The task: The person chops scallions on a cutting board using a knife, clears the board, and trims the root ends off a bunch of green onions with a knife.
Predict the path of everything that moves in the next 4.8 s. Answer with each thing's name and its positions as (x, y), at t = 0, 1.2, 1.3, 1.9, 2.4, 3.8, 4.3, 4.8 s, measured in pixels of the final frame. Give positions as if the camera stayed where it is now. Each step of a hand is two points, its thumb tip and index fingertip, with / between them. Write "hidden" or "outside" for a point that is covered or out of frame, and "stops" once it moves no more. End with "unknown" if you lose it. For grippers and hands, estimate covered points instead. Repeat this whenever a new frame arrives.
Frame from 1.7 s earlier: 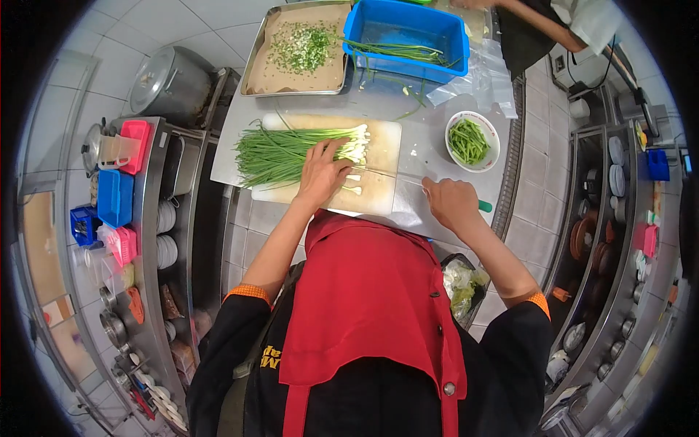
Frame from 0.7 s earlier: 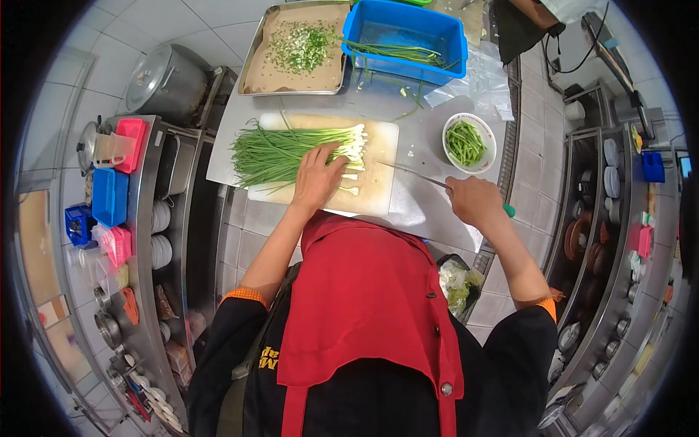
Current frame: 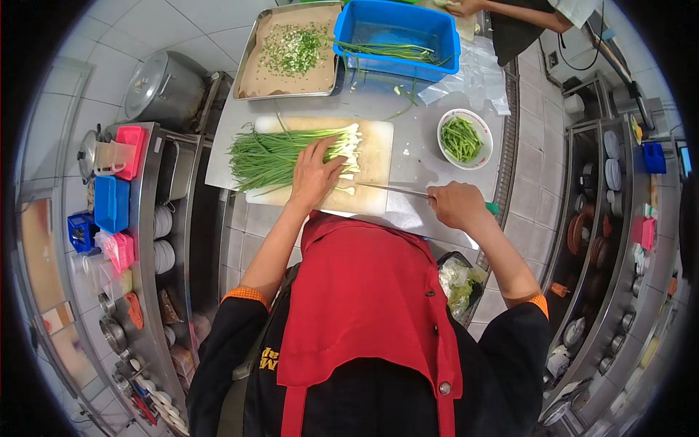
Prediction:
green-handled knife: (422, 194) (414, 185) (415, 186) (412, 180) (430, 190) (417, 193) (414, 192) (428, 194)
left hand: (339, 167)/(343, 158) (342, 176)/(342, 170) (342, 178)/(342, 171) (341, 177)/(343, 171) (349, 174)/(349, 156) (352, 179)/(353, 171) stops

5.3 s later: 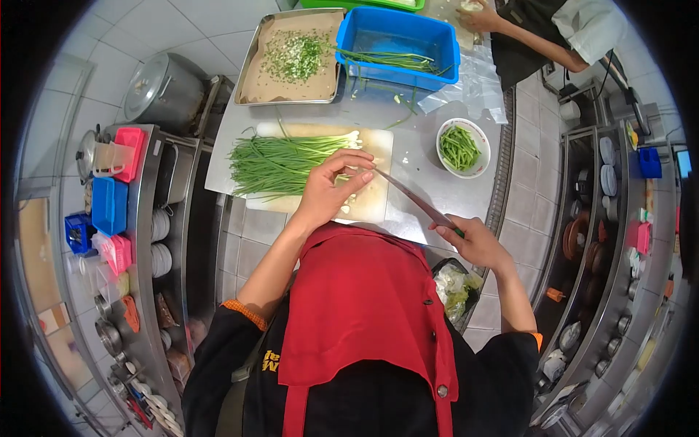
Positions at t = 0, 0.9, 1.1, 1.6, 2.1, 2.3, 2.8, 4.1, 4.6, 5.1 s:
green-handled knife: (428, 209) (455, 252) (501, 290) (504, 316) (513, 296) (495, 251) (447, 215) (420, 181) (413, 160) (413, 153)
left hand: (371, 179)/(372, 168) (399, 189)/(404, 183) (392, 182)/(396, 177) (400, 189)/(403, 189) (407, 204)/(413, 200) (439, 209)/(446, 195) (405, 163)/(414, 160) (347, 137)/(349, 133) stops
right hand: (440, 229)/(434, 227) (461, 277)/(468, 279) (497, 311)/(503, 313) (508, 331)/(508, 332) (520, 318)/(520, 319) (509, 280)/(515, 281) (456, 244)/(466, 253) (433, 196)/(433, 189) (419, 167)/(421, 162) (424, 158)/(420, 153)

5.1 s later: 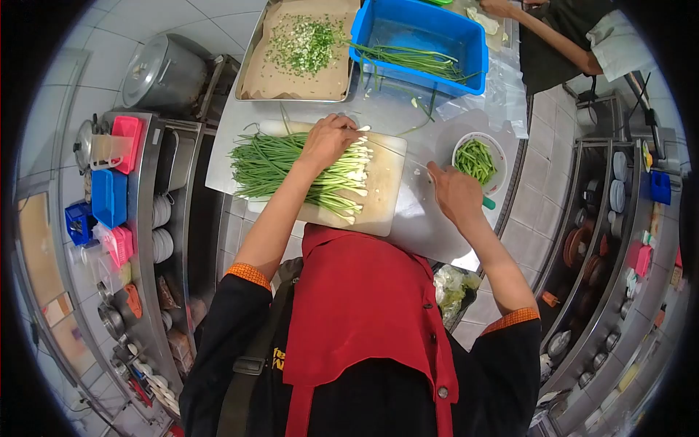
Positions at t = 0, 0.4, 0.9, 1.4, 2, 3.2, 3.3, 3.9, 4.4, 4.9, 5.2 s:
green-handled knife: (427, 168) (425, 163) (444, 176) (436, 171) (438, 158) (451, 173) (461, 182) (452, 194) (431, 201) (440, 211) (437, 223)
left hand: (353, 139)/(360, 134) (353, 139)/(360, 133) (357, 149)/(359, 144) (364, 149)/(368, 146) (363, 149)/(368, 147) (362, 150)/(371, 148) (358, 146)/(363, 141) (341, 173)/(344, 162) (350, 167)/(352, 159) (369, 185)/(371, 179) (370, 189)/(372, 181)
right hand: (438, 176)/(434, 169) (437, 171)/(433, 166) (460, 185)/(457, 180) (450, 179)/(442, 168) (448, 161)/(444, 161) (462, 188)/(464, 189) (464, 187)/(464, 203) (460, 190)/(464, 220) (439, 209)/(449, 220) (448, 223)/(455, 231) (440, 229)/(449, 234)

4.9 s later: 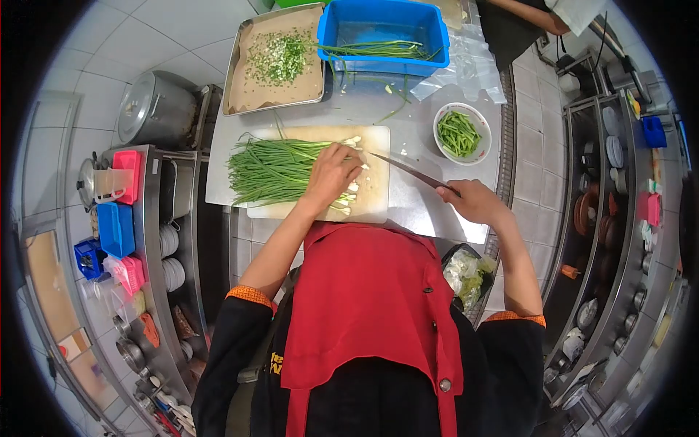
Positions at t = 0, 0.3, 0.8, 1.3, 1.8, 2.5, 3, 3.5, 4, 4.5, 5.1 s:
green-handled knife: (430, 181) (430, 195) (426, 190) (423, 189) (430, 190) (429, 202) (430, 206) (426, 201) (423, 195) (434, 198) (433, 197)
left hand: (357, 171)/(359, 165) (360, 175)/(360, 168) (359, 175)/(360, 171) (359, 174)/(359, 171) (361, 174)/(359, 171) (338, 183)/(342, 174) (354, 189)/(362, 174) (357, 186)/(372, 162) (357, 185)/(369, 163) (343, 143)/(345, 135) (348, 144)/(351, 136)
right hand: (439, 190)/(450, 199) (434, 199)/(446, 204) (429, 195)/(441, 196) (426, 194)/(436, 195) (437, 196)/(441, 198) (434, 207)/(442, 208) (435, 213)/(445, 213) (431, 206)/(442, 204) (430, 198)/(432, 199) (439, 204)/(448, 204) (436, 204)/(443, 203)

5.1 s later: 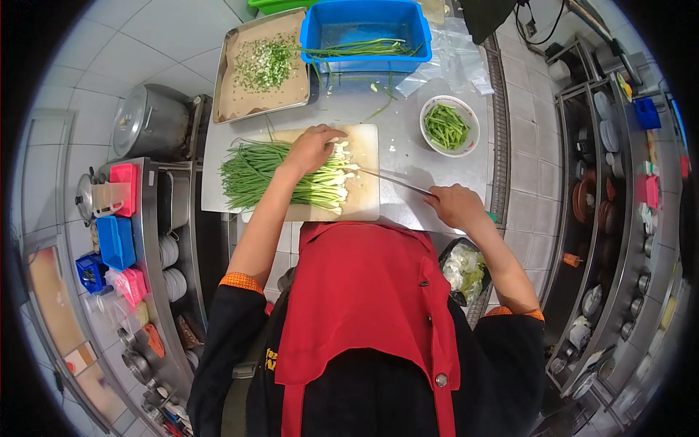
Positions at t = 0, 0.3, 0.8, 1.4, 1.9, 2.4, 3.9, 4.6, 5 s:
green-handled knife: (424, 191) (422, 191) (413, 167) (408, 157) (417, 171) (352, 172) (341, 201) (342, 191) (342, 185)
left hand: (336, 144)/(339, 136) (343, 143)/(342, 140) (342, 148)/(344, 142) (340, 146)/(345, 145) (330, 141)/(330, 129) (317, 160)/(321, 147) (321, 204)/(325, 192) (319, 151)/(319, 145) (320, 148)/(321, 143)
right hand: (427, 197)/(435, 197) (426, 196)/(435, 196) (413, 177)/(425, 178) (411, 163)/(417, 165) (421, 185)/(425, 172) (354, 197)/(360, 177) (337, 213)/(350, 196) unknown

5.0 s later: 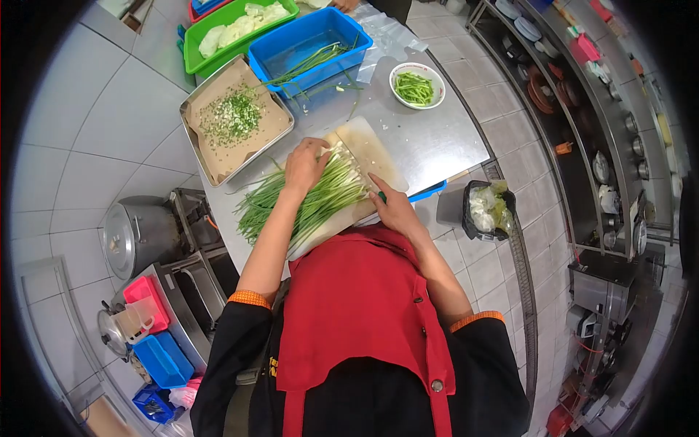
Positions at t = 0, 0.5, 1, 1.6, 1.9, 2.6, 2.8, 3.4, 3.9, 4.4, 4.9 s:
green-handled knife: (365, 175) (369, 172) (364, 175) (361, 172) (366, 173) (374, 181) (387, 175) (373, 180) (370, 174) (369, 172) (373, 166)
bunch of scallions: (303, 198) (304, 197) (302, 199) (297, 195) (298, 200) (301, 195) (306, 193) (327, 192) stops
left hand: (328, 155)/(325, 151) (345, 153)/(343, 149) (337, 167)/(334, 161) (359, 199)/(331, 149) (357, 198)/(334, 156) (360, 190)/(338, 151) (366, 190)/(343, 148) (342, 160)/(344, 150) (384, 68)/(382, 54) (439, 13)/outside (333, 132)/(335, 129)
right hand: (372, 193)/(373, 172) (374, 193)/(376, 174) (371, 191)/(370, 170) (368, 191)/(369, 173) (371, 194)/(371, 174) (380, 198)/(379, 176) (388, 198)/(390, 179) (373, 198)/(374, 178) (368, 193)/(370, 175) (368, 191)/(370, 173) (375, 189)/(377, 171)

